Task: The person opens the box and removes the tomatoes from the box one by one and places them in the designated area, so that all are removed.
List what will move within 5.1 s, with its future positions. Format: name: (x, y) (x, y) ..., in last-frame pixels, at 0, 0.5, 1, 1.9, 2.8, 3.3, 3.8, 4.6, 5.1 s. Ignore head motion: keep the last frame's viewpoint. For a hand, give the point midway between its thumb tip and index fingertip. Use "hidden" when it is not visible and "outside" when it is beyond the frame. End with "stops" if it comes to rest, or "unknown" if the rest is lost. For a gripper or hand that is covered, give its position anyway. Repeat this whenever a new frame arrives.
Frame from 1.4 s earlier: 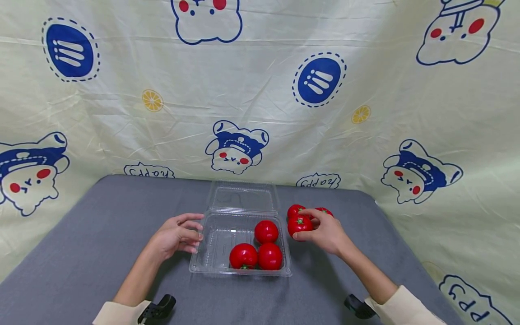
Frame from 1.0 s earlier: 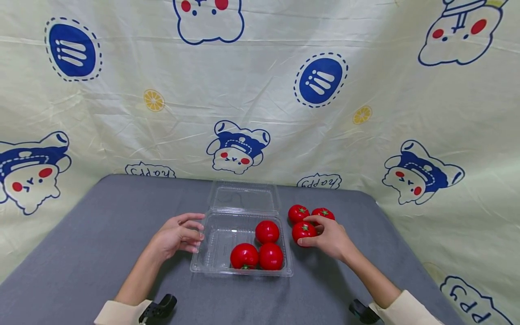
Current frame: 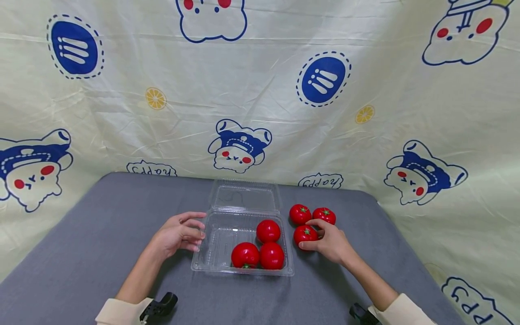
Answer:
right hand: (312, 234) (312, 233) (313, 233) (311, 234) (298, 222) (283, 223) (268, 229) (253, 244) (253, 253)

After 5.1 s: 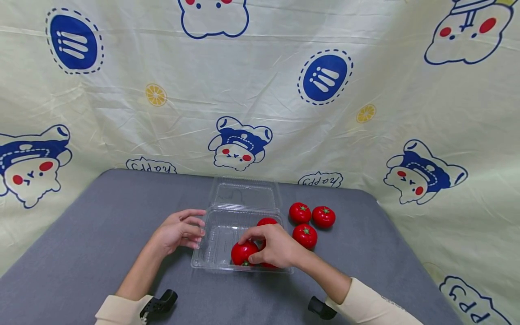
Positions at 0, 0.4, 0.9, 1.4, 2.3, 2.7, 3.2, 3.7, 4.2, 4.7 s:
red tomato: (245, 254) (244, 253) (243, 251) (242, 250) (243, 249) (244, 249) (245, 249) (244, 245) (248, 236) (259, 229)
right hand: (253, 251) (253, 251) (252, 247) (250, 244) (248, 248) (248, 247) (248, 246) (248, 244) (253, 236) (264, 227)

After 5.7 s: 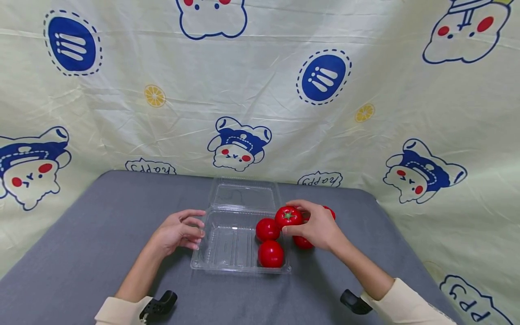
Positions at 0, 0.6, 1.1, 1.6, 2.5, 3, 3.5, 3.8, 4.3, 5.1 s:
red tomato: (288, 218) (314, 217) (325, 221) (332, 226) (332, 237) stops
right hand: (294, 216) (318, 212) (330, 218) (336, 222) (338, 231) (338, 233) (337, 232) (336, 232) (336, 232) (335, 221)

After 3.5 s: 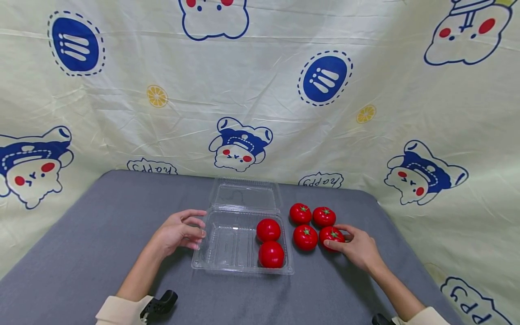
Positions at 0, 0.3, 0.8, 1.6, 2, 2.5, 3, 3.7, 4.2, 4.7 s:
right hand: (338, 233) (337, 233) (337, 233) (335, 221) (325, 217) (304, 221) (285, 235) (281, 248) (281, 251) (277, 250)

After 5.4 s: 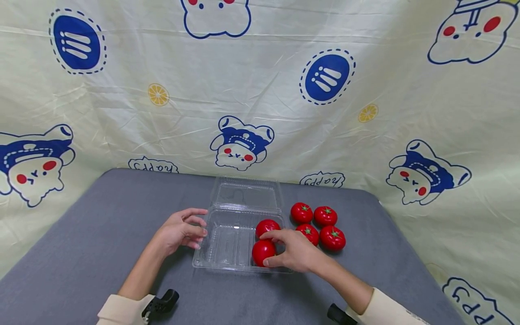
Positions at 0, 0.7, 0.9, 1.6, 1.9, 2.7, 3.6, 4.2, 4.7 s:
red tomato: (264, 253) (263, 253) (262, 253) (261, 252) (260, 250) (265, 235) (287, 227) (295, 229) (304, 233)
right hand: (272, 250) (269, 252) (269, 251) (268, 250) (267, 247) (273, 233) (293, 225) (300, 226) (309, 230)

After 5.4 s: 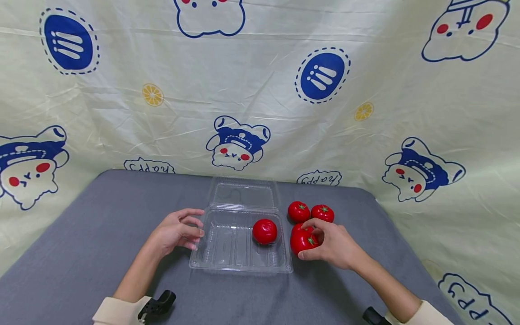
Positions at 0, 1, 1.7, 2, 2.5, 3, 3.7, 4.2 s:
red tomato: (305, 242) (309, 261) stops
right hand: (309, 241) (313, 260) (314, 262) (313, 262) (313, 261) (310, 247) (292, 230) (276, 226)

